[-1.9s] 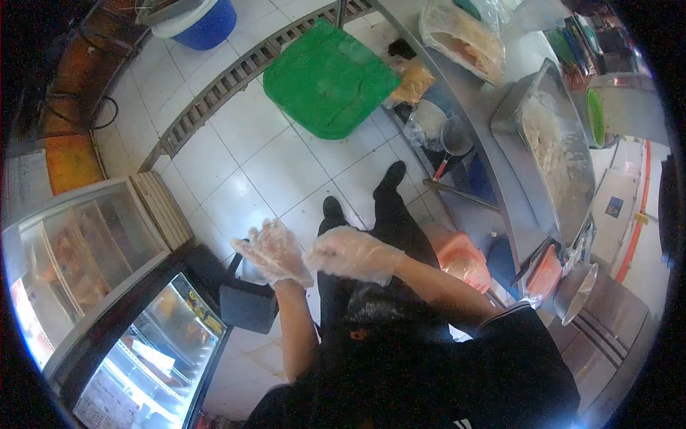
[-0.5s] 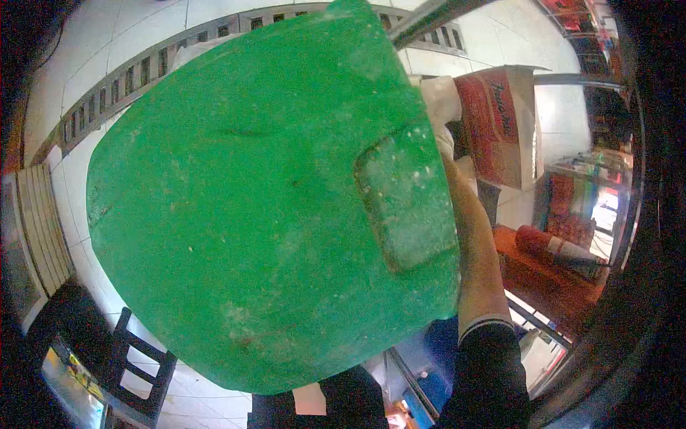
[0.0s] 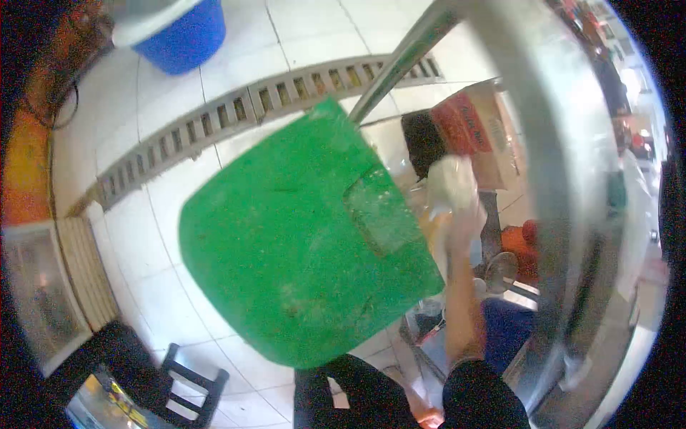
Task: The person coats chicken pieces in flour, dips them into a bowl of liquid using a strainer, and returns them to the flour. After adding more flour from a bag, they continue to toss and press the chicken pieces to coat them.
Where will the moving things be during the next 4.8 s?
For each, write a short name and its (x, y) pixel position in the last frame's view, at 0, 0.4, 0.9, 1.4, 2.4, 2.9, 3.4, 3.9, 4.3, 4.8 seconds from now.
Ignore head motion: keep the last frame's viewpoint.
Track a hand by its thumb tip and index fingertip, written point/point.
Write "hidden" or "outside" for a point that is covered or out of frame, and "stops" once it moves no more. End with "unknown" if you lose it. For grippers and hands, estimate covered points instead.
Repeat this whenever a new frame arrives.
clear plastic bag of flour: hidden (408, 419) hidden hidden outside hidden hidden hidden hidden hidden

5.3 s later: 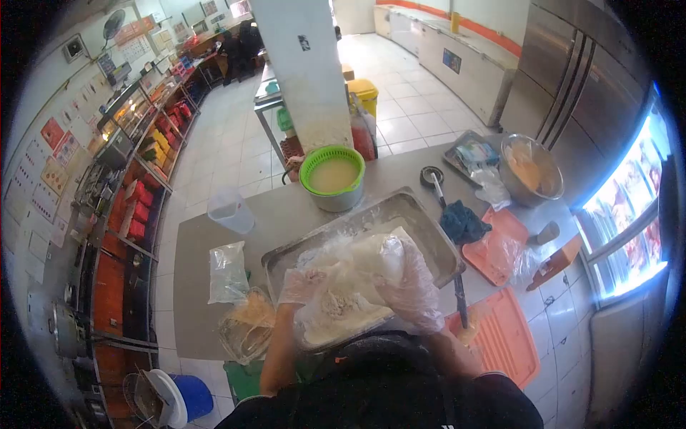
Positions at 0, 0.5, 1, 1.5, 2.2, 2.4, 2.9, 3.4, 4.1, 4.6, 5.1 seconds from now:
clear plastic bag of flour: (362, 258) (397, 256) (418, 265) (500, 271) (477, 265) (472, 259) stops
pile of floured chicken pieces: (343, 302) (343, 302) (343, 302) (343, 302) (343, 302) (343, 302) (339, 280) (357, 277) (360, 269) (352, 263) (366, 265)
left hand: (320, 280)/(320, 278) (339, 245)/(334, 240) (424, 206)/(415, 195) (544, 222)/(541, 221) (434, 250)/(429, 247) (309, 293)/(306, 291) (305, 288)/(307, 291) (343, 279)/(346, 281) (334, 263)/(346, 268) (328, 263)/(327, 262) (342, 273)/(338, 266)
right hand: (378, 278)/(402, 240) (440, 248)/(435, 237) (442, 275)/(426, 276) (504, 271)/(488, 280) (471, 291)/(475, 282) (383, 289)/(383, 272) (343, 265)/(346, 252) (354, 275)/(359, 263) (357, 265)/(371, 254) (358, 258)/(360, 251) (366, 254)/(365, 245)

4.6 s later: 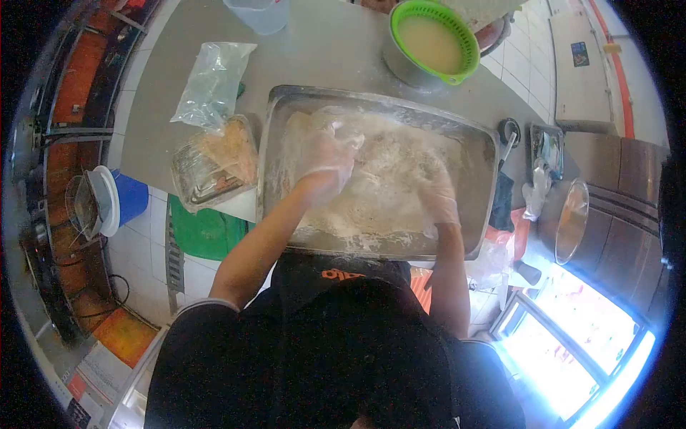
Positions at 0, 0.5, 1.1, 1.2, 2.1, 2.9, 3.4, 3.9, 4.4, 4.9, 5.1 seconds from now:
pile of floured chicken pieces: (383, 157) (392, 165) (375, 156) (388, 150) (392, 175) (385, 148) (394, 159) (379, 164) (382, 167) (379, 149) (378, 153)
left hand: (364, 152)/(360, 146) (364, 161)/(363, 147) (348, 148)/(352, 148) (339, 152)/(341, 153) (364, 168)/(369, 148) (382, 165)/(372, 162) (371, 142)/(373, 138) (356, 153)/(356, 151) (355, 160)/(353, 154) (359, 172)/(358, 171) (349, 162)/(348, 157)
right hand: (403, 171)/(406, 159) (415, 174)/(418, 157) (387, 166)/(391, 148) (391, 172)/(395, 158) (420, 173)/(422, 162) (399, 166)/(415, 149) (421, 181)/(426, 171) (412, 157)/(419, 139) (412, 167)/(407, 165) (367, 171)/(386, 148) (394, 171)/(400, 162)

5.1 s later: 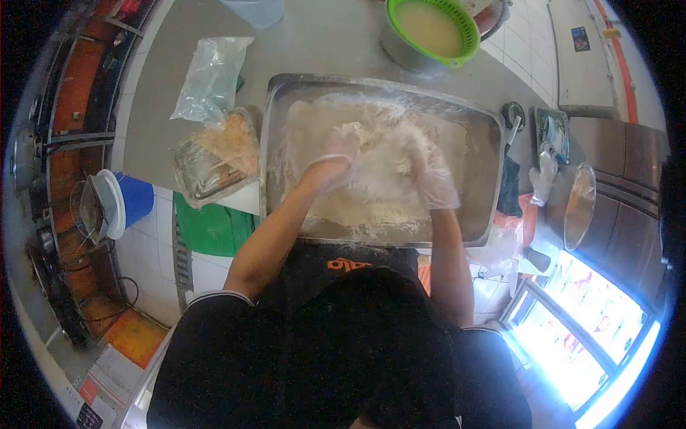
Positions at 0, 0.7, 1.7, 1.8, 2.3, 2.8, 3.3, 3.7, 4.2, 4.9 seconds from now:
pile of floured chicken pieces: (382, 139) (385, 144) (388, 134) (394, 144) (378, 154) (404, 155) (387, 153) (398, 149) (388, 154) (383, 145)
left hand: (352, 149)/(351, 145) (353, 126)/(353, 128) (381, 134)/(383, 130) (385, 128)/(386, 127) (346, 165)/(361, 155) (374, 168)/(362, 156) (356, 145)/(354, 137) (384, 136)/(392, 127) (375, 137)/(379, 127) (376, 159)/(376, 158)
right hand: (399, 156)/(404, 147) (412, 154)/(410, 146) (397, 133)/(394, 129) (404, 143)/(395, 136) (385, 160)/(391, 150) (438, 165)/(435, 150) (425, 154)/(423, 155) (407, 129)/(406, 126) (409, 145)/(412, 135) (384, 168)/(391, 154)

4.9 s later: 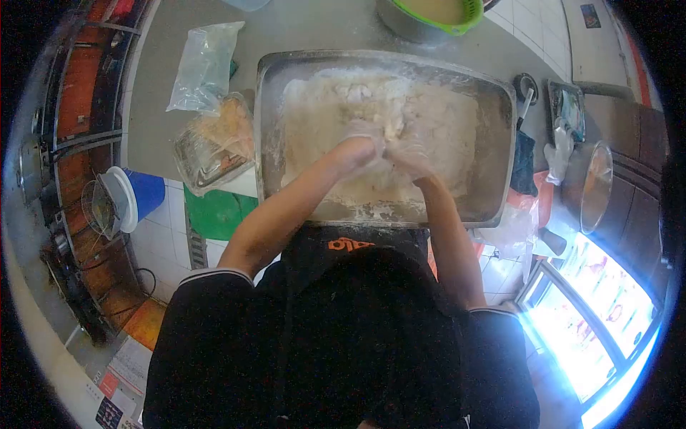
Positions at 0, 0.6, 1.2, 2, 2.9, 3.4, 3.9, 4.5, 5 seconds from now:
pile of floured chicken pieces: (386, 120) (400, 127) (365, 131) (384, 137) (378, 141) (390, 121) (386, 137) (388, 123) (396, 131)
left hand: (378, 135)/(379, 134) (381, 114)/(387, 106) (371, 136)/(389, 142) (376, 142)/(384, 136) (370, 114)/(368, 123) (361, 104)/(366, 101) (369, 120)/(374, 136) (390, 117)/(403, 126) (363, 100)/(359, 98)
right hand: (388, 144)/(394, 129) (428, 132)/(431, 113) (364, 159)/(376, 153) (406, 144)/(407, 139) (418, 94)/(423, 89) (420, 107)/(412, 101) (395, 157)/(401, 137) (386, 145)/(391, 130) (451, 117)/(448, 111)

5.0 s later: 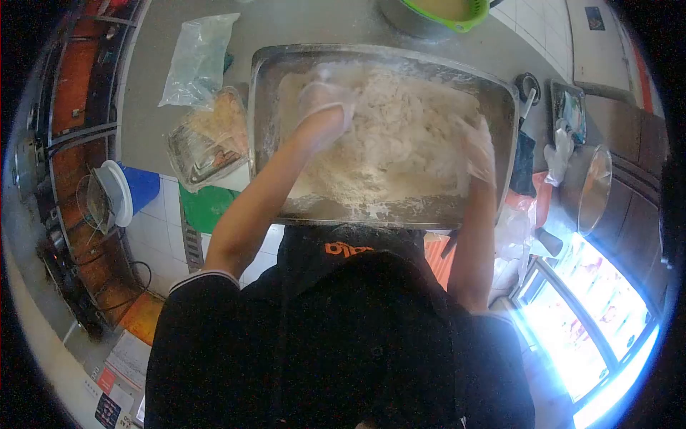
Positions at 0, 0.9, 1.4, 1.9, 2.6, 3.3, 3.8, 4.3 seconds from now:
pile of floured chicken pieces: (394, 129) (385, 136) (400, 131) (384, 133) (402, 131) (378, 153) (406, 127) (393, 146)
left hand: (361, 96)/(357, 94) (374, 115)/(370, 113) (383, 114)/(364, 125) (363, 99)/(345, 93) (358, 123)/(353, 118) (364, 137)/(363, 128) (377, 112)/(381, 114) (389, 101)/(397, 103)
right hand: (452, 116)/(449, 109) (416, 132)/(438, 113) (410, 149)/(412, 134) (451, 130)/(474, 105) (434, 134)/(431, 123) (408, 138)/(430, 119) (431, 157)/(434, 140) (385, 110)/(396, 97)

